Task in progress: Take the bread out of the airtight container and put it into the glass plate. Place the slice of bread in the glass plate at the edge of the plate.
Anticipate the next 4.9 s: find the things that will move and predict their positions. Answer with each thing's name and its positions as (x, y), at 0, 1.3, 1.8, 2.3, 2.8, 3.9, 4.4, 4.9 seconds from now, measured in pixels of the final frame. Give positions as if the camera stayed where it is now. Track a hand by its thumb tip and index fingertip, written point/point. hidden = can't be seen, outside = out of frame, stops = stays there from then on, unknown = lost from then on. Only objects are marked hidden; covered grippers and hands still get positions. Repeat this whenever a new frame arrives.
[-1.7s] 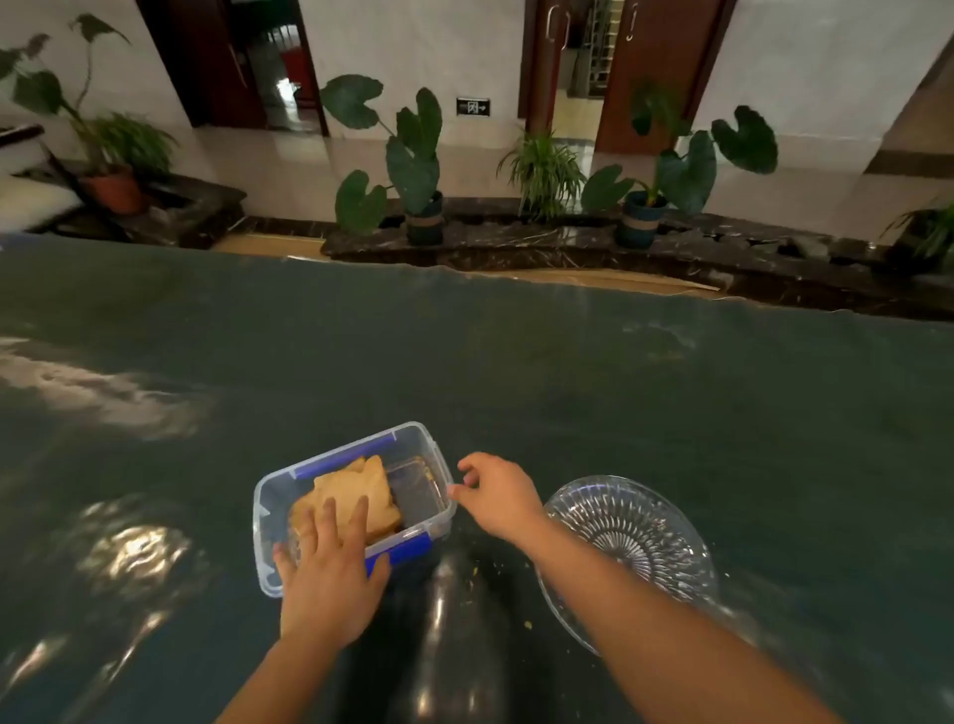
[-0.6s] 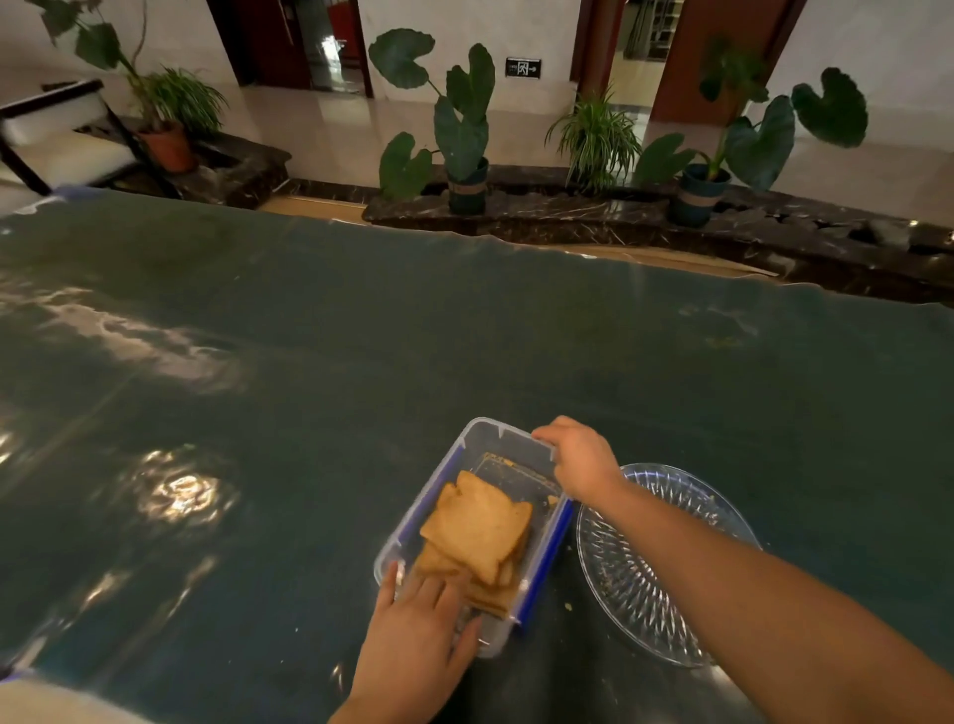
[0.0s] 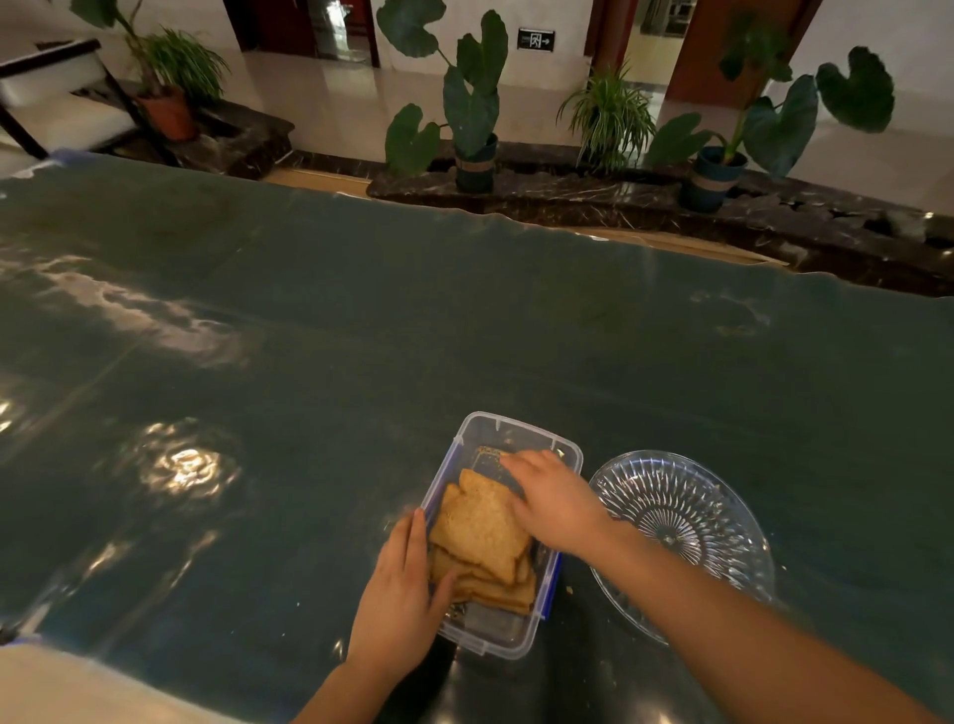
clear plastic container with blue clips: (496, 533) (502, 531) (499, 529) (499, 530) (504, 531) (472, 521) (461, 512) (441, 506)
slice of bread: (481, 524) (684, 496) (685, 552) stops
slice of bread: hidden (629, 472) (632, 528) stops
slice of bread: hidden (496, 560) (496, 560) (496, 560) (493, 579) (689, 543) (684, 547) (692, 547)
left hand: (455, 566)/(415, 504) (459, 535)/(436, 482) (461, 539)/(436, 482) (454, 539)/(433, 481) (454, 529)/(432, 479) (405, 500)/(425, 477) (431, 516)/(420, 474) (664, 543)/(658, 517)
right hand: (507, 499)/(506, 459) (673, 494)/(684, 470) (695, 543)/(719, 524) (501, 519)/(501, 486) (475, 567)/(492, 519) (682, 526)/(712, 527) (708, 545)/(719, 530) (720, 550)/(733, 550)

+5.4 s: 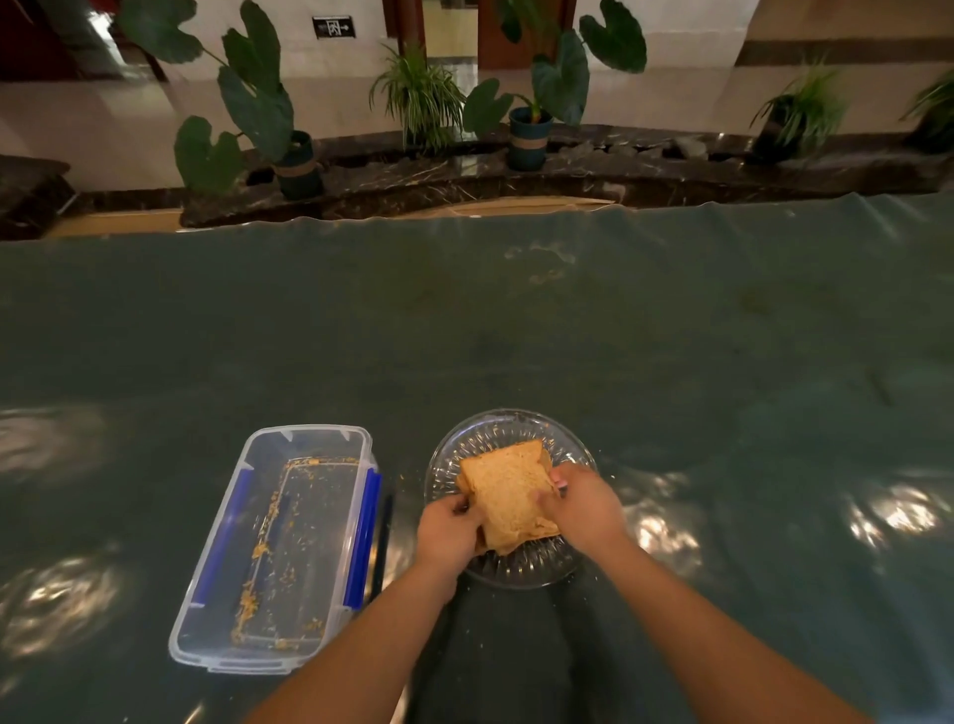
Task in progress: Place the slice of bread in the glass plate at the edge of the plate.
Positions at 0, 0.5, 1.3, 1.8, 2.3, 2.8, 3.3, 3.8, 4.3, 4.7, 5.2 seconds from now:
slice of bread: (524, 498) (524, 498) (524, 498) (524, 498) (523, 498) (514, 514) (556, 518) (562, 498) stops
slice of bread: (473, 491) (473, 491) (473, 491) (473, 491) (476, 490) (469, 511) (465, 542) (460, 522) (508, 531) (497, 523) (496, 524)
slice of bread: (510, 491) (514, 492) (538, 406) (536, 426) (535, 436) stops
slice of bread: (467, 493) (470, 498) (484, 430) (486, 432) (478, 442) stops
left hand: (482, 506)/(482, 502) (470, 501)/(478, 497) (458, 413)/(465, 410) (458, 428)/(439, 419) (479, 504)/(486, 509) (468, 494)/(477, 502) (433, 507)/(443, 511) (431, 489)/(438, 488) (476, 496)/(486, 505) (471, 483)/(476, 503) (456, 470)/(448, 459)
right hand: (535, 492)/(548, 480) (529, 487)/(544, 484) (556, 405)/(559, 403) (556, 432)/(565, 441) (541, 487)/(554, 501) (525, 521)/(542, 521) (568, 513)/(574, 507) (582, 509)/(591, 501) (575, 514)/(589, 495) (579, 519)/(596, 480) (586, 507)/(594, 487)

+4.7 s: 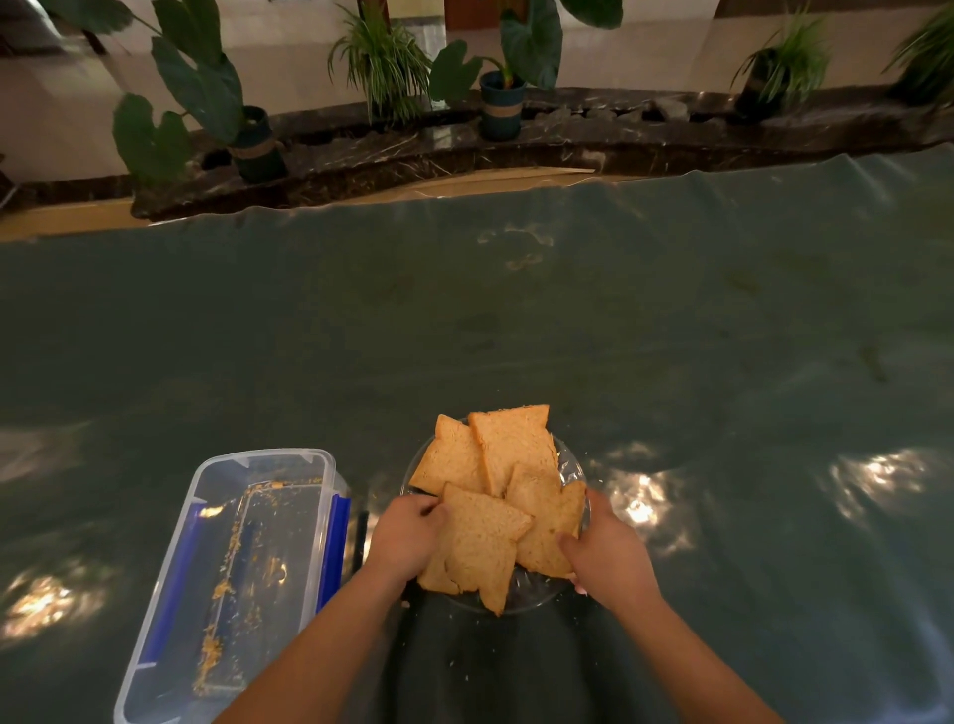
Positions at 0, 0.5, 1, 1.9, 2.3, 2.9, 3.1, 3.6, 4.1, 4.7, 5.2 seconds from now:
slice of bread: (547, 518) (547, 521) (549, 526) (549, 526) (549, 526) (549, 526) (549, 526) (544, 562) (538, 567) (547, 539) (547, 539)
slice of bread: (514, 445) (514, 445) (513, 444) (535, 453) (534, 454) stops
left hand: (446, 502)/(454, 524) (429, 489)/(420, 476) (438, 469)/(411, 454) (445, 467)/(427, 462) (432, 461)/(436, 452) (426, 463)/(430, 444) (427, 465)/(433, 448) (427, 462)/(427, 441) (437, 532)/(439, 540) (431, 477)/(424, 477) (428, 477)/(434, 474)
right hand: (565, 535)/(582, 489) (572, 521)/(579, 498) (530, 426)/(552, 406) (560, 436)/(562, 430) (558, 443)/(558, 429) (546, 448)/(552, 428) (545, 445)/(550, 418) (496, 504)/(511, 507) (498, 502)/(512, 510) (551, 442)/(558, 428) (541, 443)/(539, 418)

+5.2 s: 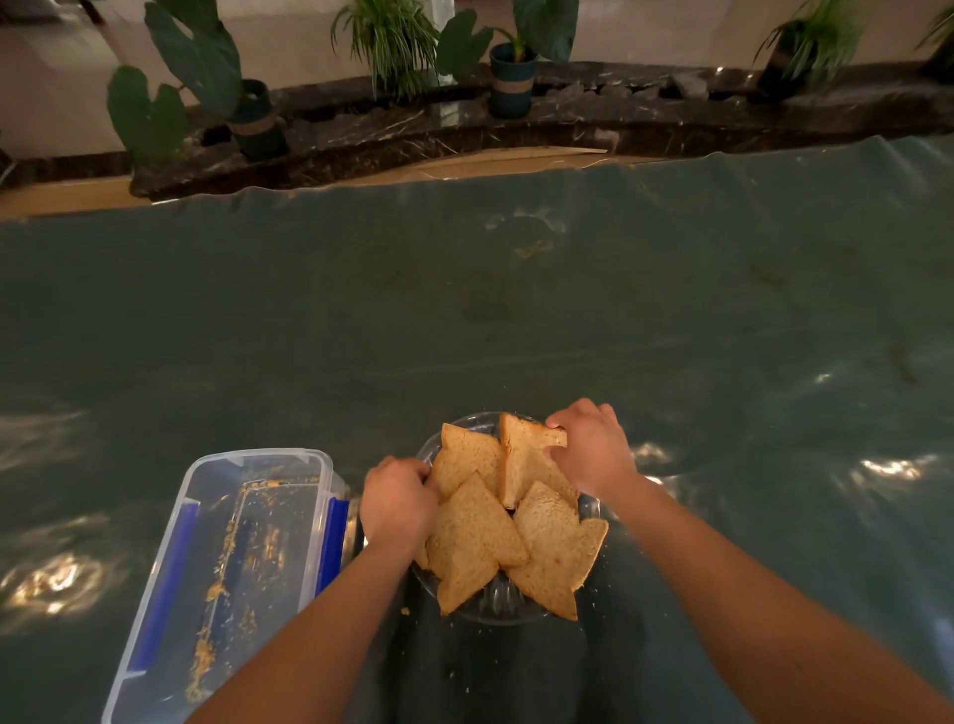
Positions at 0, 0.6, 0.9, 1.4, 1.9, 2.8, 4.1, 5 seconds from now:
left hand: (430, 478)/(437, 475) (443, 459)/(442, 456) (434, 461)/(445, 449) (435, 444)/(448, 423) (426, 476)/(427, 481) (443, 481)/(428, 503) (434, 503)/(425, 483) (440, 509)/(443, 488)
right hand: (549, 445)/(547, 418) (544, 447)/(532, 427) (541, 447)/(526, 432) (535, 436)/(523, 418) (578, 463)/(572, 452) (565, 472)/(569, 480) (563, 507)/(563, 506) (531, 509)/(509, 489)

